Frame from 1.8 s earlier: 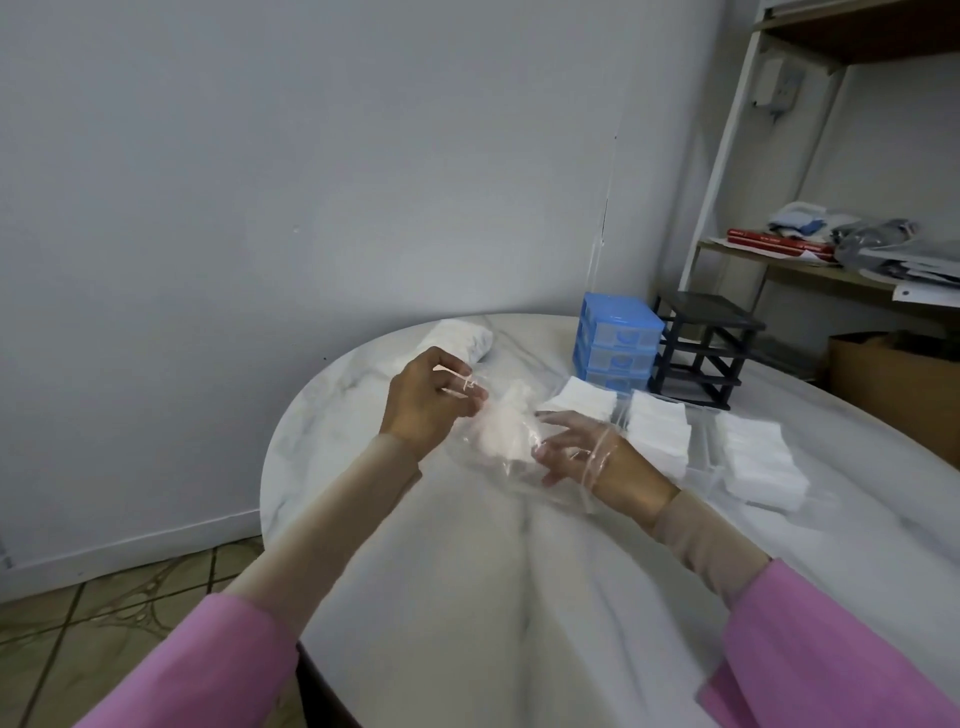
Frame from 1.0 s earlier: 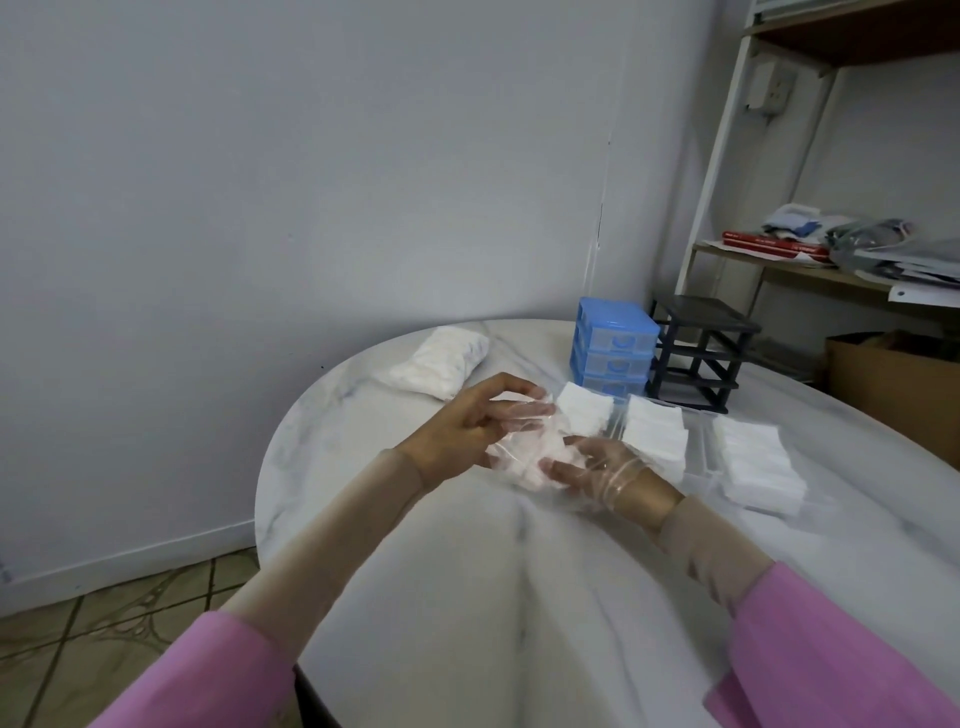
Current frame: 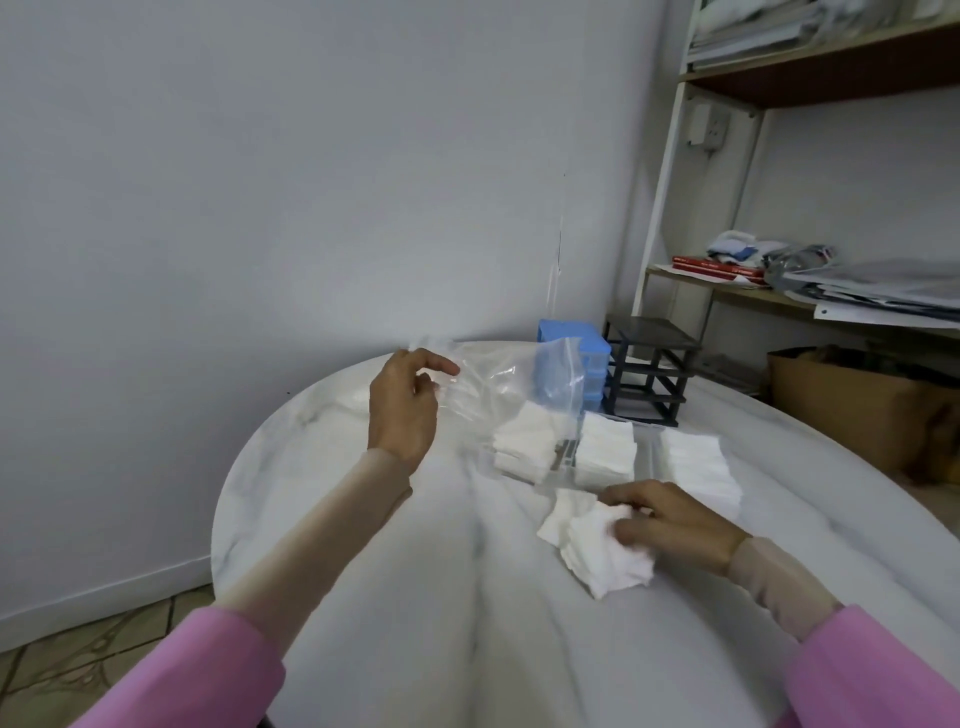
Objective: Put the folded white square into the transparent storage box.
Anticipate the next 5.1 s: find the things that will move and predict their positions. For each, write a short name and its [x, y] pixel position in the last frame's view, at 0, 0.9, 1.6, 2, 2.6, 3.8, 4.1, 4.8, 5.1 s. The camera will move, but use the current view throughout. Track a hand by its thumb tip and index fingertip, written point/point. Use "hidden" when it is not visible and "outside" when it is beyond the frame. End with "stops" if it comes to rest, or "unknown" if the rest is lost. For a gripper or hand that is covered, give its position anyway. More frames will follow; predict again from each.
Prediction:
clear plastic zip bag: [510, 387] [599, 444] [613, 445] [619, 455] [600, 448] [743, 415] [788, 446] [755, 433] [761, 440]
left hand: [411, 382]/[454, 375] [524, 428]/[532, 395] [529, 398]/[536, 408] [517, 421]/[528, 419] [495, 407]/[490, 391] [614, 429]/[625, 383] [691, 474]/[713, 457] [663, 465]/[687, 461] [588, 466]/[623, 460]
right hand: [605, 528]/[590, 523] [680, 451]/[659, 417] [713, 444]/[697, 396] [719, 447]/[697, 400] [706, 435]/[696, 395] [842, 460]/[843, 432] [822, 471]/[846, 465] [784, 478]/[765, 473] [764, 474]/[751, 476]

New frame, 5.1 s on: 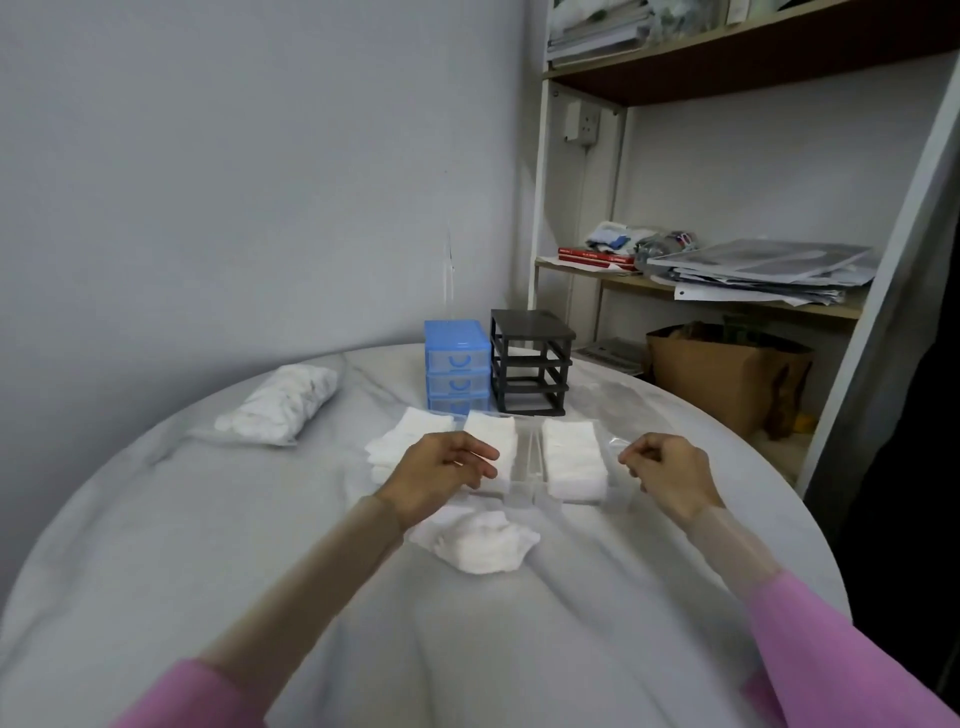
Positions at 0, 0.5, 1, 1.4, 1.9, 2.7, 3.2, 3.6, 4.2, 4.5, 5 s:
bunch of white cotton squares: [480, 540] [470, 552] [471, 524] [488, 567] stops
white cotton square: hidden hidden hidden [448, 518] [432, 498] [424, 489] [412, 475] [412, 485] [405, 469] [375, 443] [380, 395]
white cotton square: hidden hidden hidden [483, 504] [462, 476] [461, 473] [464, 471] [460, 475] [468, 467] [457, 453] [429, 366]
left hand: [462, 470]/[495, 459] [422, 538]/[459, 516] [440, 495]/[456, 485] [473, 494]/[482, 479] [439, 473]/[449, 455] [439, 468]/[449, 455] [436, 466]/[432, 454] [441, 462]/[458, 452] [409, 463]/[411, 463] [376, 442]/[386, 416] [391, 418]/[388, 399]
right hand: [629, 453]/[619, 456] [483, 554]/[462, 533] [484, 497]/[481, 496] [476, 485]/[476, 470] [469, 477]/[468, 446] [469, 480]/[482, 448] [462, 484]/[454, 459] [456, 484]/[465, 488] [474, 469]/[493, 451] [469, 461]/[464, 449] [415, 393]/[438, 361]

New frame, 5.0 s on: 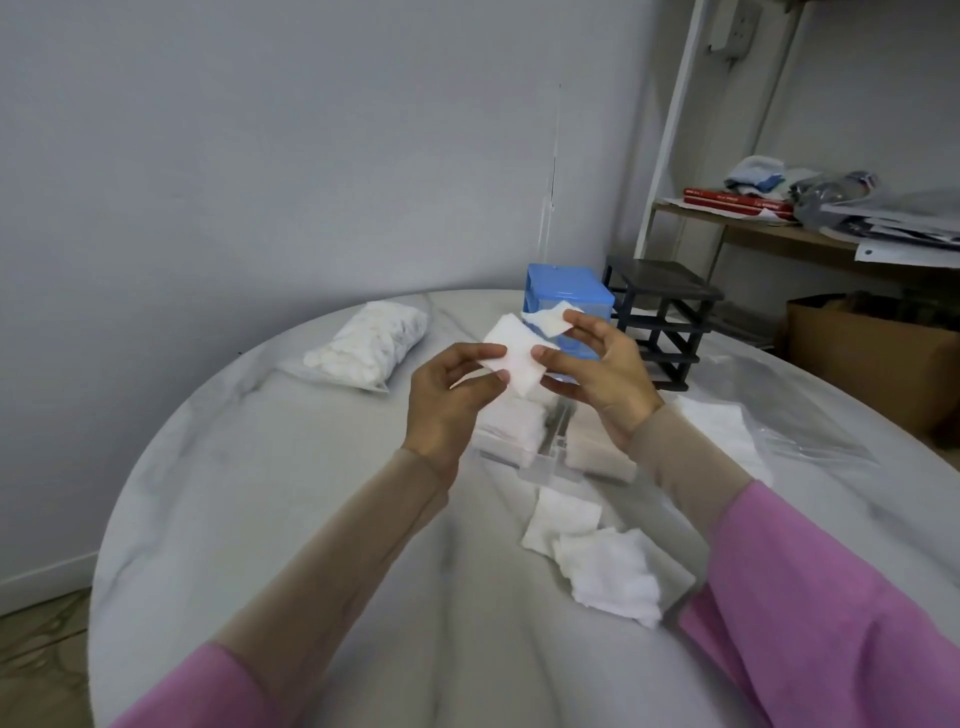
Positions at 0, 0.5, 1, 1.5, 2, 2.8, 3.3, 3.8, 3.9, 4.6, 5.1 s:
bunch of white cotton squares: [618, 573] [618, 573] [618, 573] [618, 573] [618, 573] [618, 573] [618, 573] [618, 573] [621, 575] [617, 534] [591, 543]
white cotton square: [514, 353] [538, 361] [523, 378] [513, 380] [513, 380] hidden hidden hidden hidden hidden hidden
white cotton square: [550, 318] [558, 322] [540, 337] [520, 333] [524, 348] [511, 406] [513, 421] hidden hidden hidden hidden
white cotton square: [559, 521] [559, 521] [559, 521] [559, 521] [559, 521] [559, 521] [559, 521] [559, 521] [551, 531] [552, 490] [493, 392]
left hand: [504, 377]/[504, 355] [472, 393]/[488, 379] [490, 413]/[493, 407] [491, 410]/[493, 394] [478, 395]/[487, 392] [469, 392]/[486, 389] [493, 402]/[504, 394] [552, 467]/[572, 466] [565, 501]/[582, 492] [560, 476]/[556, 469] [488, 381]/[473, 381]
right hand: [534, 350]/[559, 313] [566, 350]/[568, 311] [549, 362]/[547, 320] [520, 378]/[517, 323] [525, 344]/[527, 340] [520, 396]/[513, 385] [527, 404]/[512, 403] [578, 501]/[560, 499] [581, 545]/[568, 527] [609, 511]/[610, 501] [587, 517]/[575, 513]

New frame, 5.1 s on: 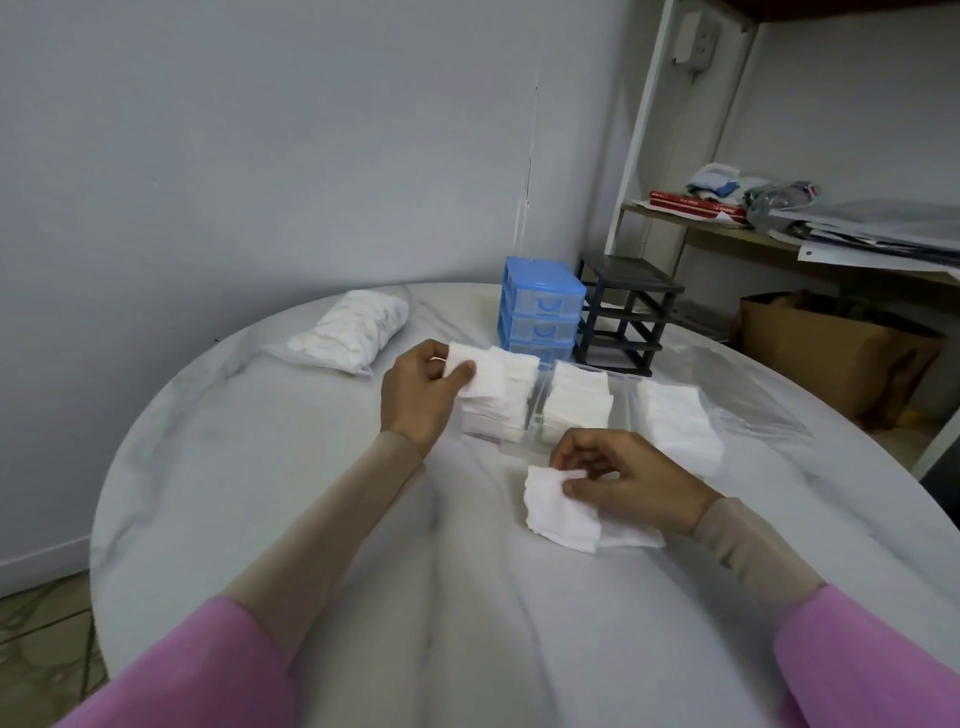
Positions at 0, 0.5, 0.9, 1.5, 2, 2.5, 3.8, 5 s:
bunch of white cotton squares: [566, 507] [559, 511] [558, 510] [562, 506] [568, 448] [585, 440] [622, 505] [621, 515]
white cotton square: [475, 372] [501, 375] [503, 376] [513, 370] hidden hidden hidden hidden
left hand: [471, 362]/[457, 362] [487, 352]/[489, 360] [487, 363]/[476, 353] [529, 395]/[521, 360] [516, 371]/[540, 363] [565, 408]/[588, 385] [613, 480]/[620, 480] [619, 503]/[614, 493]
right hand: [562, 484]/[551, 480] [553, 487]/[545, 483] [551, 485]/[541, 482] [555, 479]/[549, 473] [577, 435]/[583, 425] [592, 421]/[600, 411] [673, 391]/[665, 385] [653, 389]/[658, 385]

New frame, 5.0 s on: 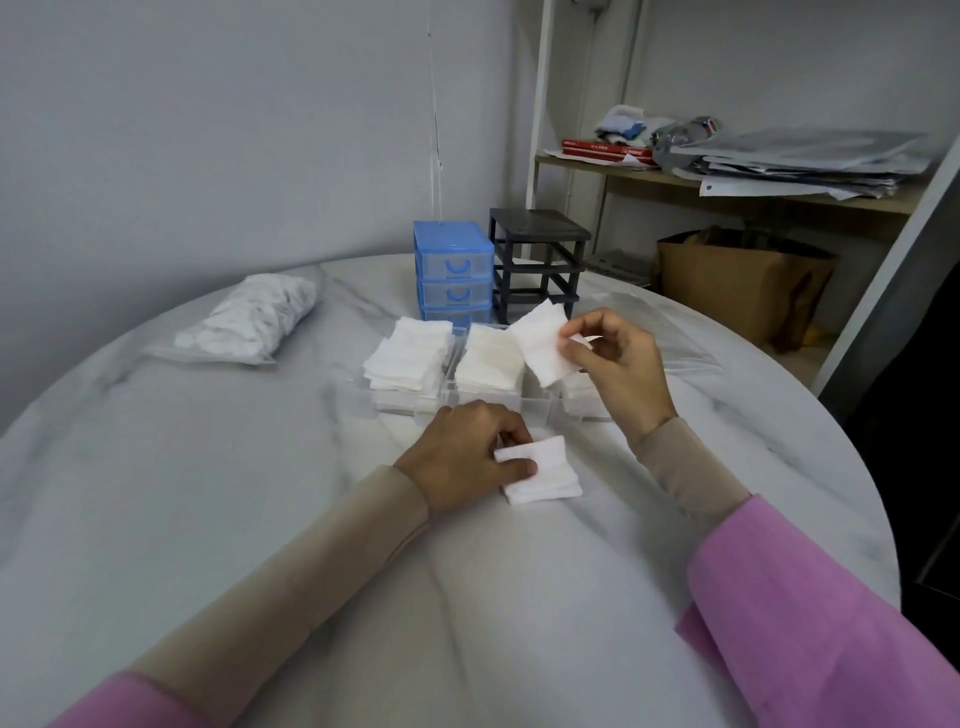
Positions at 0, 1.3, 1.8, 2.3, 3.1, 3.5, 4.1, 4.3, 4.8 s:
bunch of white cotton squares: [540, 468] [468, 404] [469, 414] [472, 413] [470, 365] [433, 359] [481, 349] [494, 353] [502, 369]
white cotton square: [545, 342] [508, 389] [518, 401] [515, 399] [555, 332] [499, 320] [510, 324] hidden hidden
left hand: [536, 457]/[532, 447] [479, 351]/[493, 372] [490, 365]/[497, 392] [489, 362]/[499, 384] [453, 340]/[469, 335] [438, 335]/[440, 334] [490, 332]/[500, 308] [506, 333]/[517, 319] [508, 347]/[522, 341]
right hand: [559, 339]/[560, 334] [505, 367]/[512, 362] [506, 376]/[513, 377] [504, 379]/[517, 376] [573, 320]/[549, 310] [516, 308]/[489, 302] [503, 334]/[487, 325] stops

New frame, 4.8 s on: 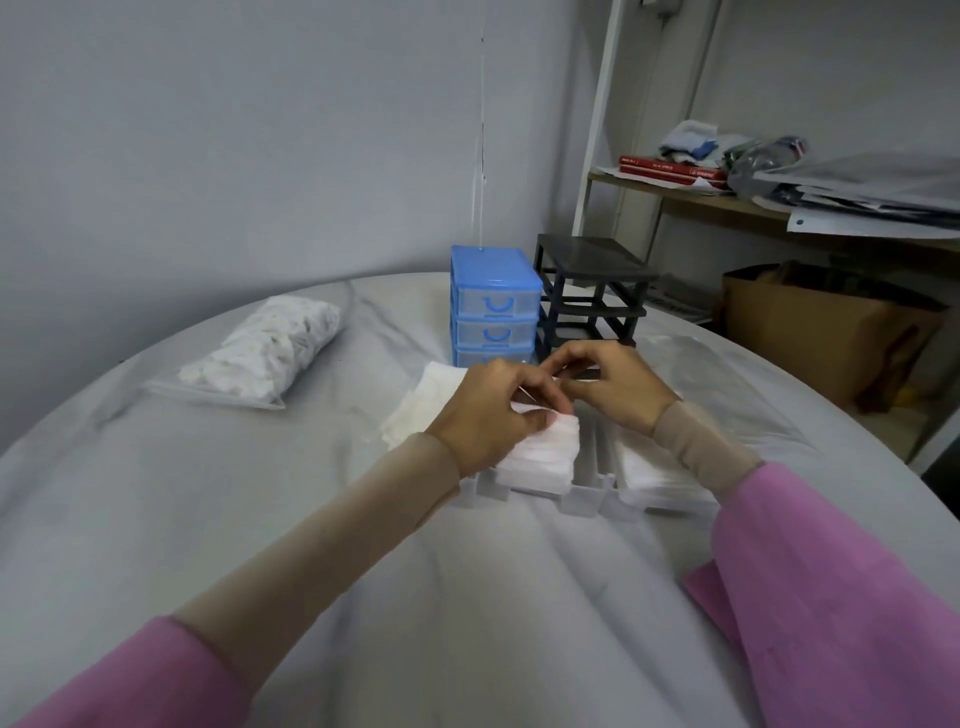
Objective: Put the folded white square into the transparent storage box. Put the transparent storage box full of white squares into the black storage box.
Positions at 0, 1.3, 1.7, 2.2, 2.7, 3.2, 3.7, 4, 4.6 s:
black drawer storage frame: [591, 294] [591, 294] [591, 294] [590, 304] [593, 326] [605, 350] [611, 353] stops
transparent drawer of white squares: [657, 468] [657, 468] [657, 468] [657, 468] [657, 468] [657, 468] [675, 500] [681, 504] [682, 431]
left hand: [555, 413]/[572, 407] [595, 412]/[566, 363] [580, 418]/[551, 368] [523, 414]/[502, 363] [505, 411]/[485, 360] [513, 403]/[487, 349] [560, 321]/[562, 252] [575, 343]/[594, 276] [551, 333]/[604, 275]
right hand: [554, 385]/[538, 376] [598, 410]/[612, 369] [602, 380]/[611, 337] [575, 353]/[586, 296] [565, 345]/[557, 306] [573, 380]/[566, 326] [610, 469]/[658, 408] [623, 487]/[661, 401] [625, 415]/[659, 343]

